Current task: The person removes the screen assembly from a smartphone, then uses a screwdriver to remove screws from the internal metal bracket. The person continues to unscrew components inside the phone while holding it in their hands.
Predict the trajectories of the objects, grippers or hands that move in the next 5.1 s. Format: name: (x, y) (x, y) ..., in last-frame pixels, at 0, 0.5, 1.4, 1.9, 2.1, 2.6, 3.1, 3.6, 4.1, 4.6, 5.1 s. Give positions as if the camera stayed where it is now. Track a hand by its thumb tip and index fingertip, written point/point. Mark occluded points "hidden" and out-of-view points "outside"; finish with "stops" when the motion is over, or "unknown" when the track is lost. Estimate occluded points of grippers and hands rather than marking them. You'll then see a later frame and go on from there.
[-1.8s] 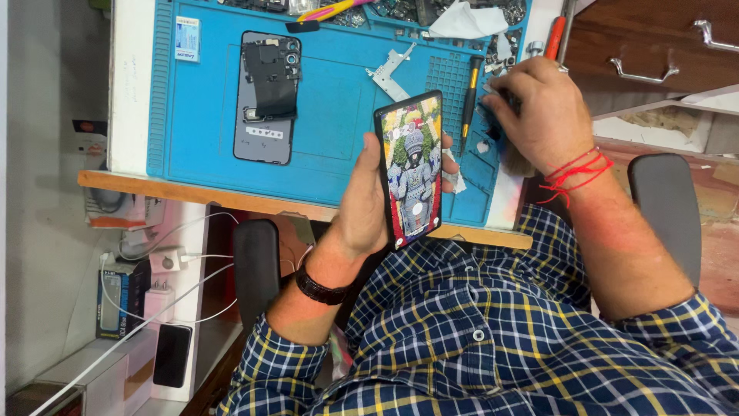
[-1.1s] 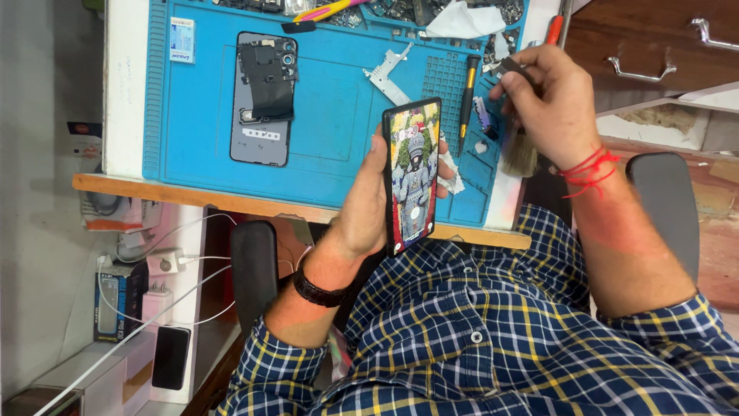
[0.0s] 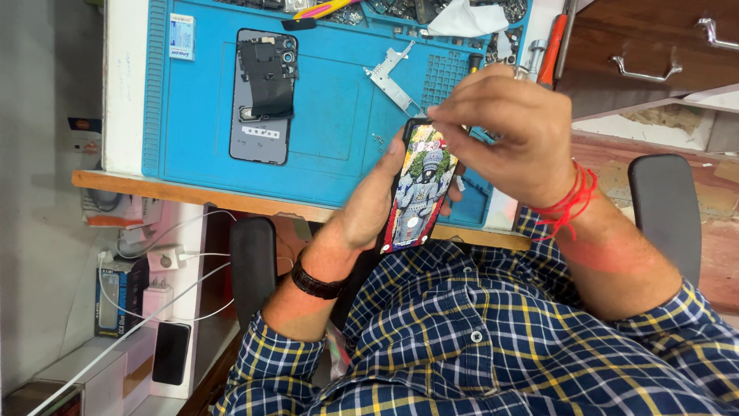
smartphone screen assembly with copper back: (420, 186) (421, 186) (427, 190) (428, 194) (430, 197) (429, 197) (429, 199) (427, 199) stops
smartphone body with battery: (418, 185) (419, 185) (425, 188) (426, 192) (428, 195) (427, 195) (428, 197) (426, 197) stops
thin flat metal pry tool: (437, 115) (431, 119) (441, 116) (433, 123) (443, 128) (469, 135) (470, 134) (467, 131) (457, 93) stops
left hand: (392, 134)/(446, 131) (395, 133)/(444, 130) (404, 140)/(448, 132) (406, 145)/(451, 139) (407, 152)/(454, 142) (406, 149)/(457, 142) (406, 146)/(458, 156) (400, 146)/(461, 161) (395, 152)/(449, 134) (400, 153)/(448, 136) (394, 140)/(461, 146)
right hand: (442, 125)/(439, 111) (443, 122)/(438, 107) (442, 124)/(433, 113) (442, 135)/(423, 120) (455, 138)/(433, 122) (486, 147)/(471, 129) (478, 138)/(460, 134) (478, 133)/(456, 132) (479, 134)/(473, 128) (482, 145)/(477, 140) (468, 143)/(470, 138)

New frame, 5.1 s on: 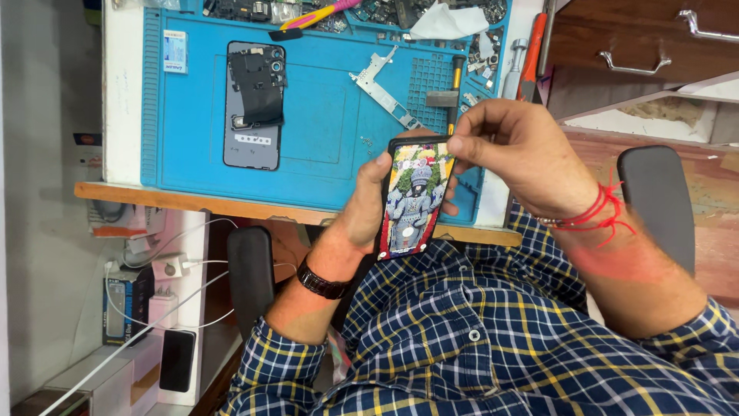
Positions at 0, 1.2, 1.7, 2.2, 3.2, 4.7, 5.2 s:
smartphone screen assembly with copper back: (416, 198) (415, 197) (362, 162) (384, 176) (375, 178) (268, 155) (279, 156)
smartphone body with battery: (415, 195) (414, 195) (365, 162) (384, 176) (399, 160) (286, 146) (296, 148)
thin flat metal pry tool: (442, 98) (442, 98) (442, 98) (442, 98) (442, 98) (442, 98) (426, 105)
black and yellow screwdriver: (454, 98) (454, 98) (454, 98) (454, 98) (454, 98) (454, 98) (429, 100)
left hand: (381, 146)/(448, 149) (376, 141)/(445, 147) (293, 124)/(376, 116) (308, 139)/(371, 103) (366, 152)/(348, 103) (256, 121)/(236, 89) (273, 122)/(249, 88)
right hand: (454, 146)/(457, 141) (439, 141)/(450, 134) (429, 194)/(402, 198) (450, 191)/(379, 197) (428, 217)/(413, 162) (375, 214)/(354, 144) (387, 209)/(371, 141)

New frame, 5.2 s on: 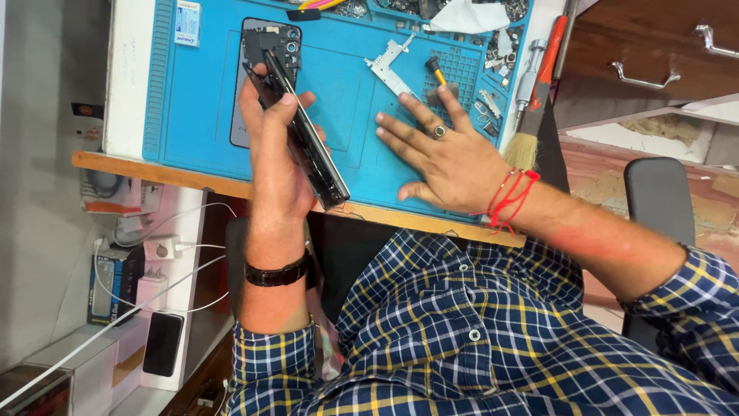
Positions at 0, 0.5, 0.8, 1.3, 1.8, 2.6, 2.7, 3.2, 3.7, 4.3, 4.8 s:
smartphone screen assembly with copper back: (289, 136) (333, 107) (349, 108) (337, 119) (328, 112) (325, 111) (327, 109) (317, 102) (305, 94) (287, 71) (285, 73)
smartphone body with battery: (307, 129) (356, 108) (364, 113) (343, 122) (332, 114) (330, 115) (331, 113) (328, 116) (308, 107) stops
thin flat metal pry tool: (443, 95) (450, 85) (454, 79) (460, 70) stops
black and yellow screwdriver: (447, 90) (464, 81) (468, 87) (457, 79) stops
small smudged white wipe: hidden (458, 163) (422, 154) stops
left hand: (286, 100)/(262, 63) (363, 86)/(330, 21) (377, 101)/(357, 22) (357, 138)/(360, 59) (354, 128)/(346, 60) (319, 163)/(288, 119) (307, 152)/(289, 119) (298, 142)/(288, 107) (279, 137)/(280, 98) (262, 104)/(246, 82) (256, 104)/(242, 84)
right hand: (394, 199)/(382, 129) (445, 132)/(451, 89) (456, 115)/(457, 78) (413, 127)/(407, 110) (381, 104)/(365, 61) (369, 95)/(360, 71) (367, 89)/(358, 65) (350, 138)/(347, 51) (343, 110)/(340, 39) (328, 40)/(321, 14) (342, 113)/(342, 103)

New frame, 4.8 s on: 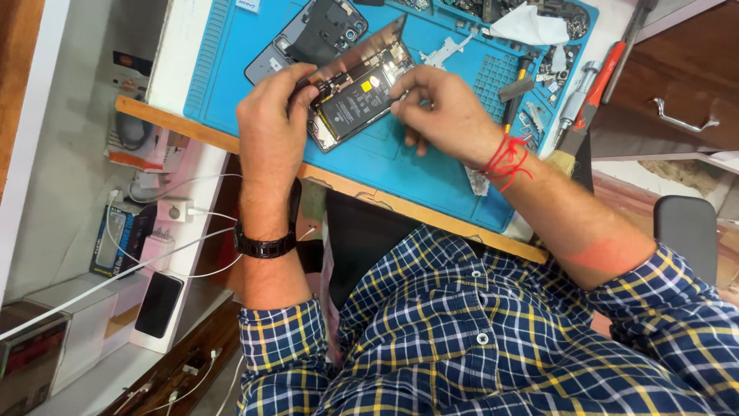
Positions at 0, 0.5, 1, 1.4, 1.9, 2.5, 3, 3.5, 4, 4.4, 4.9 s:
smartphone screen assembly with copper back: (350, 61) (362, 63) (366, 65) (368, 75) (363, 71) (364, 66) (363, 66) (369, 68) (368, 69) stops
left hand: (315, 87)/(307, 65) (319, 89)/(315, 79) (323, 95)/(319, 83) (325, 115)/(326, 98) (323, 106)/(319, 93) (321, 101)/(316, 88) (322, 98)/(315, 87) (325, 102)/(321, 91) (324, 104)/(319, 90) stops
right hand: (395, 110)/(395, 101) (358, 129)/(341, 90) (335, 138)/(335, 89) (332, 141)/(333, 107) (331, 133)/(331, 102) (343, 116)/(329, 98) (348, 129)/(338, 97) (363, 127)/(357, 79) (354, 117)/(346, 92) (368, 106)/(354, 91) (363, 97)/(369, 106)

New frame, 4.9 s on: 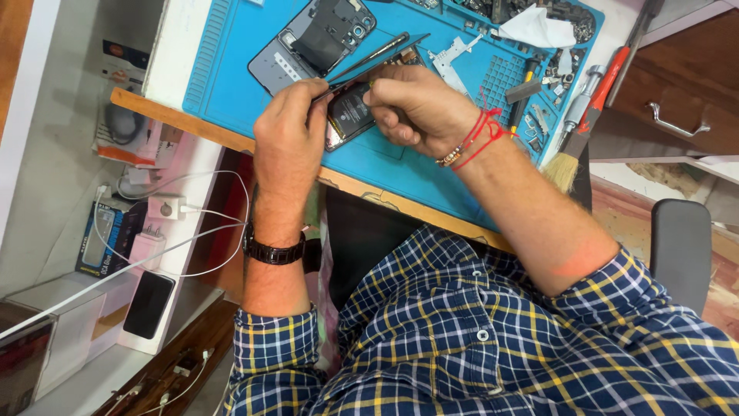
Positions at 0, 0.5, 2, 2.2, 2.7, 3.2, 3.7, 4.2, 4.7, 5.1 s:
smartphone screen assembly with copper back: (371, 65) (372, 65) (370, 67) (370, 67) (367, 65) (327, 41) (268, 28) (306, 32) (326, 35) (337, 46)
left hand: (327, 96)/(321, 85) (328, 96)/(322, 84) (324, 100)/(320, 88) (324, 100)/(320, 88) (323, 97)/(317, 87) (300, 76)/(287, 70) (240, 47)/(221, 26) (278, 50)/(257, 32) (293, 59)/(273, 48) (305, 67)/(284, 55)
right hand: (370, 94)/(376, 104) (371, 96)/(371, 100) (359, 105)/(356, 106) (366, 105)/(354, 98) (371, 107)/(347, 87) (399, 109)/(386, 90) (464, 140)/(455, 125) (452, 146)/(443, 129) (421, 177)/(417, 164) (423, 180)/(418, 164)

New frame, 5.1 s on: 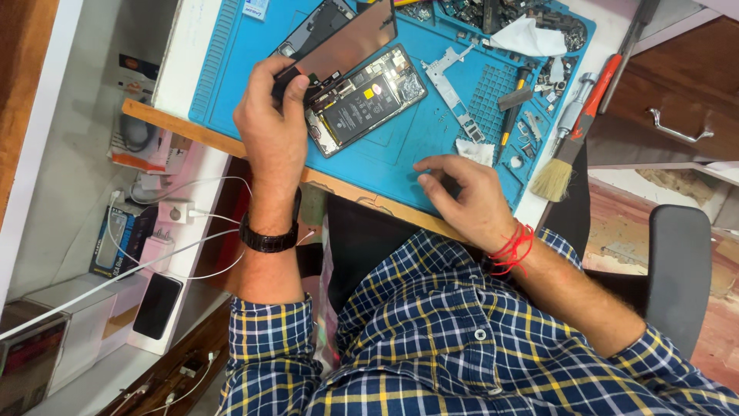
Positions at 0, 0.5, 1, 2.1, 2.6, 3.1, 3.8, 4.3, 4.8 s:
smartphone screen assembly with copper back: (338, 52) (347, 55) (347, 56) (348, 56) (348, 56) (348, 56) (304, 35) (287, 37) (295, 44)
left hand: (308, 73)/(288, 62) (313, 82)/(300, 72) (314, 83)/(300, 72) (315, 82)/(303, 73) (315, 83)/(303, 73) (316, 82)/(304, 74) (277, 58)/(258, 49) (259, 60)/(233, 43) (390, 121)/(349, 65)

